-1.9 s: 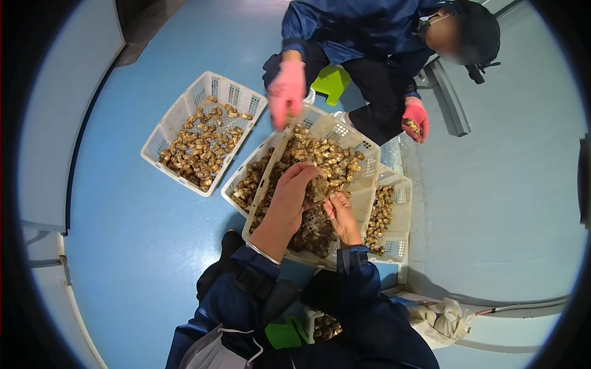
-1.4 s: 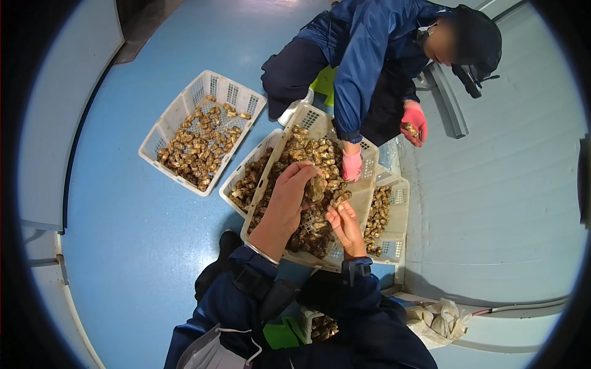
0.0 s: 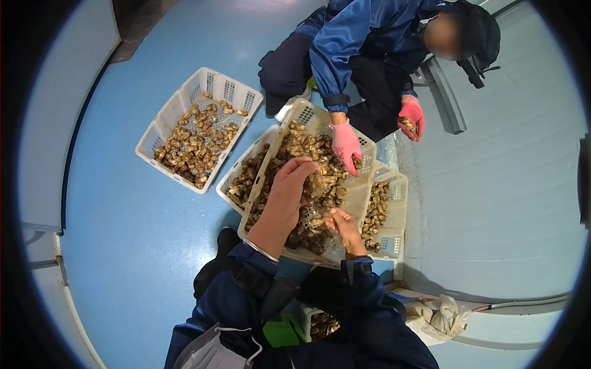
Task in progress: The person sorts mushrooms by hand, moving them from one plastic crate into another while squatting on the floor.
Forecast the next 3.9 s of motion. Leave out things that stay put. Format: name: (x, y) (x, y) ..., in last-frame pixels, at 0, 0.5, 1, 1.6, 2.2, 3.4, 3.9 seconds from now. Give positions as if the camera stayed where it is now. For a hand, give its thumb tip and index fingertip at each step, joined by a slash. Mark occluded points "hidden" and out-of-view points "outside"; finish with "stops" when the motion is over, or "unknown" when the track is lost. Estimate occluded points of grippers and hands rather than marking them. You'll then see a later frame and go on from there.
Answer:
handful of brown mushrooms: (314, 184) (313, 186) (314, 185) (332, 202) (281, 164) hidden hidden
brown mushroom: (319, 222) (350, 202) (346, 199) (349, 188) hidden hidden hidden
left hand: (312, 166)/(313, 162) (312, 167)/(312, 163) (312, 167)/(313, 163) (341, 183)/(341, 178) (269, 137)/(280, 137) (309, 163)/(305, 160) (282, 150)/(281, 144)
right hand: (333, 210)/(328, 211) (357, 206)/(344, 207) (351, 205)/(342, 206) (346, 196)/(357, 181) (351, 202)/(356, 186) (311, 182)/(310, 179) (283, 188)/(289, 180)

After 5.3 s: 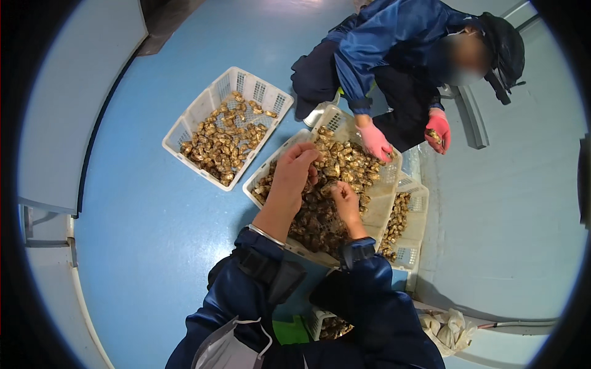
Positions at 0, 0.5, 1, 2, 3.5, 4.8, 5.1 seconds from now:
handful of brown mushrooms: (311, 173) (339, 187) (336, 175) (330, 178) (327, 177) (328, 174) (324, 172)
brown mushroom: (327, 189) (356, 190) (348, 173) hidden hidden hidden hidden
left hand: (315, 151)/(316, 146) (351, 191)/(345, 186) (346, 173)/(347, 174) (336, 158)/(338, 155) (331, 155)/(333, 154) (331, 153)/(333, 152) (327, 152)/(329, 151)
right hand: (332, 189)/(333, 187) (361, 195)/(356, 182) (331, 196)/(334, 187) (360, 195)/(348, 193) (325, 210)/(323, 201) (334, 198)/(331, 192) (337, 195)/(338, 188)

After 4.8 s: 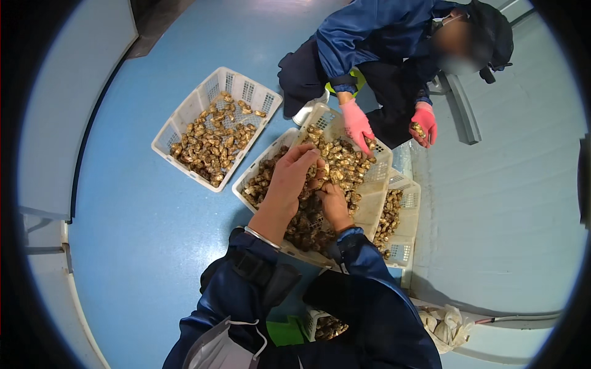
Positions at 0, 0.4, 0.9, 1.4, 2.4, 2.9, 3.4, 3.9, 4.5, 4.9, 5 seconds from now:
handful of brown mushrooms: (312, 173) (308, 171) (307, 172) (308, 172) (304, 167) stops
brown mushroom: hidden (325, 191) (334, 195) (335, 201) (308, 159) hidden hidden hidden hidden hidden hidden
brown mushroom: hidden hidden hidden hidden hidden (334, 186) (336, 201) hidden hidden hidden hidden
brown mushroom: hidden hidden hidden hidden hidden hidden hidden hidden (321, 202) (333, 204) (333, 204)
left hand: (314, 151)/(317, 150) (310, 151)/(312, 149) (310, 152)/(312, 151) (311, 152)/(313, 149) (291, 139)/(309, 147) stops
right hand: (321, 197)/(319, 192) (324, 194)/(325, 187) (343, 196)/(339, 191) (341, 197)/(335, 190) (319, 187)/(320, 179) (340, 183)/(338, 178) (343, 198)/(342, 192) (361, 199)/(357, 200) (326, 197)/(325, 193) (338, 198)/(334, 195) (339, 198)/(336, 196)

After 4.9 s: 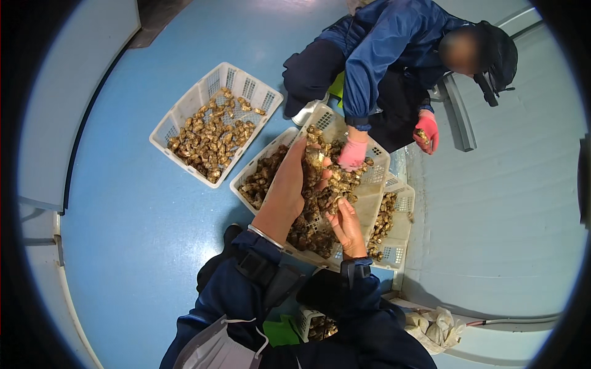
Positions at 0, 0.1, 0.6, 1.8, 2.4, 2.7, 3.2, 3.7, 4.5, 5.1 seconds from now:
handful of brown mushrooms: (312, 165) (313, 166) (309, 167) (311, 166) (308, 167) (319, 177) (309, 173) (318, 173) stops
brown mushroom: (334, 205) (335, 206) (395, 208) hidden hidden hidden hidden hidden hidden hidden
brown mushroom: hidden hidden hidden (343, 193) (335, 173) (325, 173) (315, 170) (322, 171) hidden hidden
brown mushroom: hidden hidden hidden hidden hidden hidden (319, 198) (362, 192) hidden hidden
left hand: (301, 139)/(317, 149) (301, 138)/(317, 148) (300, 139)/(316, 147) (300, 140)/(318, 148) (301, 142)/(314, 148) (310, 144)/(317, 146) (310, 144)/(314, 147) (317, 147)/(321, 150) stops
right hand: (340, 200)/(336, 197) (341, 200)/(338, 198) (400, 207)/(392, 202) (352, 198)/(346, 195) (342, 184)/(338, 173) (330, 177)/(331, 167) (318, 204)/(321, 199) (365, 196)/(359, 197) (324, 209)/(324, 204) (325, 213)/(323, 212)

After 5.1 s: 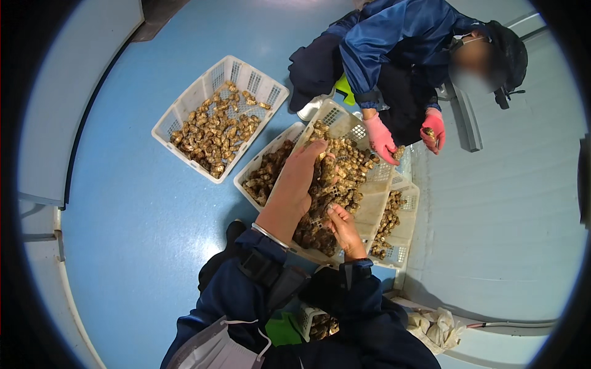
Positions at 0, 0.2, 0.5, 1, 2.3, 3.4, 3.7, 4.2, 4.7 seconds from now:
brown mushroom: (326, 211) (326, 211) (344, 209) hidden hidden hidden hidden hidden hidden
brown mushroom: hidden hidden hidden hidden hidden (319, 205) (331, 202) hidden hidden
right hand: (329, 211)/(327, 209) (329, 209)/(327, 207) (349, 203)/(346, 201) (400, 204)/(391, 199) (321, 208)/(321, 200) (323, 208)/(319, 199) (334, 205)/(329, 196) (361, 200)/(360, 195) (330, 202)/(331, 195)

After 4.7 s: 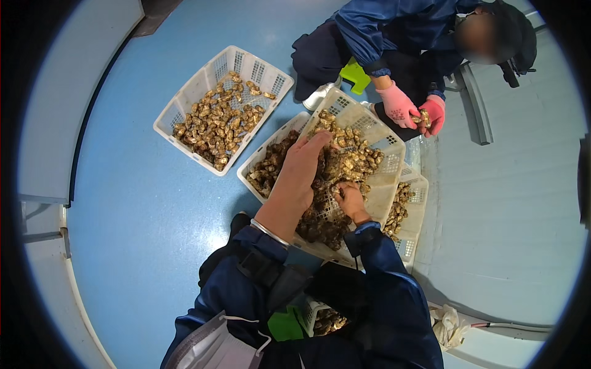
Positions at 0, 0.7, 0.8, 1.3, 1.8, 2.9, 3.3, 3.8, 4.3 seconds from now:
handful of brown mushrooms: (329, 162) (335, 164) (328, 162) (247, 120) hidden hidden hidden hidden hidden
handful of brown mushrooms: hidden hidden hidden hidden (321, 183) (348, 169) (353, 168) (364, 155) (366, 159)
left hand: (331, 134)/(334, 136) (337, 134)/(344, 138) (329, 130)/(340, 137) (222, 116)/(246, 114) (289, 116)/(292, 118) (354, 164)/(348, 156) (359, 176)/(341, 166) (370, 166)/(356, 160) (371, 169)/(360, 162)
right hand: (341, 194)/(342, 187) (365, 156)/(363, 141) (374, 153)/(368, 140) (341, 187)/(340, 181) (321, 185)/(325, 182) (345, 171)/(336, 171) (344, 184)/(349, 180) (314, 186)/(313, 179) (321, 186)/(321, 182)

